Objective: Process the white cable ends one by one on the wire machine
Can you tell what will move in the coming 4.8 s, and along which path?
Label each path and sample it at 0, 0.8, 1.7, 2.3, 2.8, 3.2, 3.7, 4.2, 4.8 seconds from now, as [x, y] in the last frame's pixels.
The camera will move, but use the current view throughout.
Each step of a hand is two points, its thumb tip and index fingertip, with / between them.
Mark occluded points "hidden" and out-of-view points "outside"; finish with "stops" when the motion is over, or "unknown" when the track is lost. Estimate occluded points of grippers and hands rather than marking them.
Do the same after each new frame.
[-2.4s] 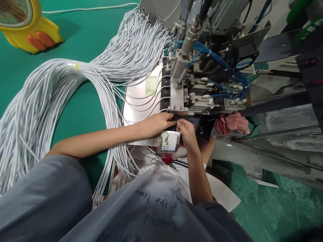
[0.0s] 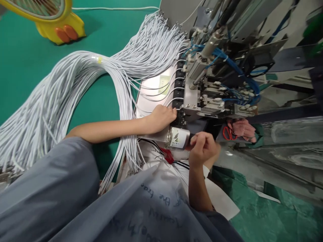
white cable: [147, 112] [159, 123] stops
white cable: hidden [148, 135] [205, 161] [204, 162] [199, 158] [198, 149] [196, 142] [189, 122] [191, 120]
left hand: [168, 115]/[172, 114] [193, 153]/[197, 146] [195, 149]/[196, 151] [197, 155]/[188, 151] [190, 145]/[188, 150] [188, 139]/[188, 141] [189, 137]/[188, 139] [180, 123]/[179, 124] [178, 123]/[183, 122]
right hand: [196, 134]/[190, 137] [185, 149]/[185, 149] [197, 145]/[195, 143] [196, 144]/[191, 145] [194, 143]/[192, 149] [196, 139]/[191, 140] [197, 134]/[190, 136] [189, 123]/[187, 125] [188, 122]/[187, 125]

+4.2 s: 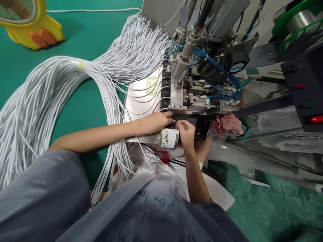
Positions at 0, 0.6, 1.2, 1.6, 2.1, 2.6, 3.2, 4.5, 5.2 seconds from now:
white cable: [175, 121] [176, 119] [175, 120] [170, 120] [132, 115] [145, 136] stops
white cable: hidden hidden hidden hidden hidden [181, 152] [184, 147] [180, 139] [176, 121]
left hand: [168, 122]/[168, 123] [167, 123]/[172, 121] [167, 122]/[171, 122] [159, 121]/[159, 124] [159, 115]/[161, 116] [180, 153]/[184, 147] [182, 151]/[185, 157] [173, 138]/[181, 145] [167, 123]/[169, 124]
right hand: [178, 121]/[177, 123] [177, 120]/[176, 123] [177, 118]/[177, 123] [176, 117]/[177, 124] [156, 150]/[156, 145] [179, 155]/[180, 154] [186, 150]/[184, 146] [185, 141]/[183, 147] [182, 121]/[178, 125]

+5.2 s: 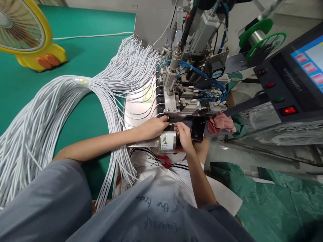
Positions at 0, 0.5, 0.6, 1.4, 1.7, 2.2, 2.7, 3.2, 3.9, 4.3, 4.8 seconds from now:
white cable: [172, 124] [172, 125] [171, 124] [169, 124] [169, 125] [132, 117] [143, 130] stops
white cable: hidden hidden hidden hidden hidden hidden [126, 136] [181, 147] [178, 147] [177, 147] [176, 140]
left hand: [164, 126]/[166, 127] [163, 126]/[170, 124] [162, 126]/[169, 124] [157, 125]/[156, 129] [156, 125]/[156, 129] [153, 117]/[156, 118] [174, 146]/[172, 147] [177, 148]/[179, 152] [177, 148]/[179, 153] [178, 149]/[176, 151] [175, 141]/[172, 145]
right hand: [177, 123]/[174, 127] [173, 122]/[174, 128] [173, 122]/[173, 127] [175, 122]/[172, 123] [172, 122]/[172, 124] [148, 154]/[145, 152] unknown

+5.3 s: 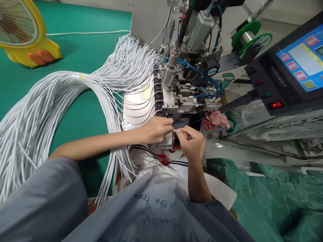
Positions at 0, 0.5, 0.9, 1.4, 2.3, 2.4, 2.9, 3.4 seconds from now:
white cable: [175, 130] [175, 130] [175, 126] [170, 120] stops
left hand: [170, 129]/[171, 132] [171, 130]/[174, 133] [172, 129]/[172, 130] [165, 122]/[168, 121] stops
right hand: [178, 130]/[177, 138] [178, 129]/[176, 134] [177, 125]/[174, 129] [173, 117]/[173, 124] stops

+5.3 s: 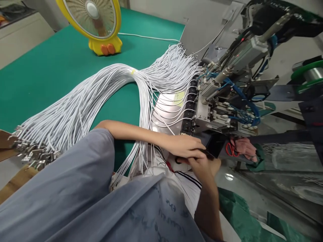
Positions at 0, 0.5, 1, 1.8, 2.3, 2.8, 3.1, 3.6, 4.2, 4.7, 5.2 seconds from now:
white cable: [171, 130] [216, 150] [212, 152] [202, 134] [199, 132] [198, 130] [198, 131] [163, 118] [175, 126] stops
white cable: hidden hidden hidden hidden hidden hidden hidden hidden [167, 129] [205, 145] [206, 144]
left hand: [205, 158]/[205, 154] [212, 152]/[208, 154] [207, 153]/[205, 155] [193, 132]/[190, 134] [188, 130]/[195, 131] [188, 131]/[192, 131] [187, 130]/[189, 131] [182, 124]/[181, 126] [204, 154]/[203, 150] [204, 144]/[204, 149] [204, 144]/[203, 148]
right hand: [185, 152]/[183, 153] [210, 149]/[208, 147] [209, 149]/[203, 149] [206, 136]/[201, 135] [199, 132]/[196, 135] [198, 130]/[195, 135] [198, 130]/[196, 136] [206, 141]/[200, 147] [186, 150]/[184, 149] [206, 144]/[205, 146] [207, 144]/[205, 144]

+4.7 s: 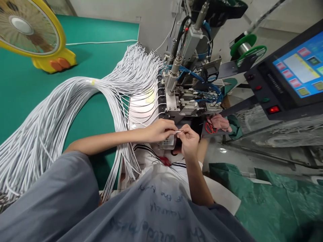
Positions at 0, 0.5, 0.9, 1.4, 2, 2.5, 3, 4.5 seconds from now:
white cable: [178, 132] [178, 131] [178, 130] [176, 128] [172, 122] [172, 122] [172, 122] [146, 122]
left hand: [176, 132]/[178, 136] [176, 131]/[177, 136] [177, 132]/[179, 134] [175, 129]/[176, 131] [169, 123]/[165, 125] [165, 123]/[170, 122] [165, 124]/[169, 122] [179, 145]/[182, 139]
right hand: [178, 132]/[179, 133] [178, 131]/[177, 132] [180, 130]/[177, 129] [180, 126]/[177, 130] [174, 123]/[173, 124] [173, 122]/[174, 124] [172, 119]/[173, 123] [176, 143]/[177, 142]

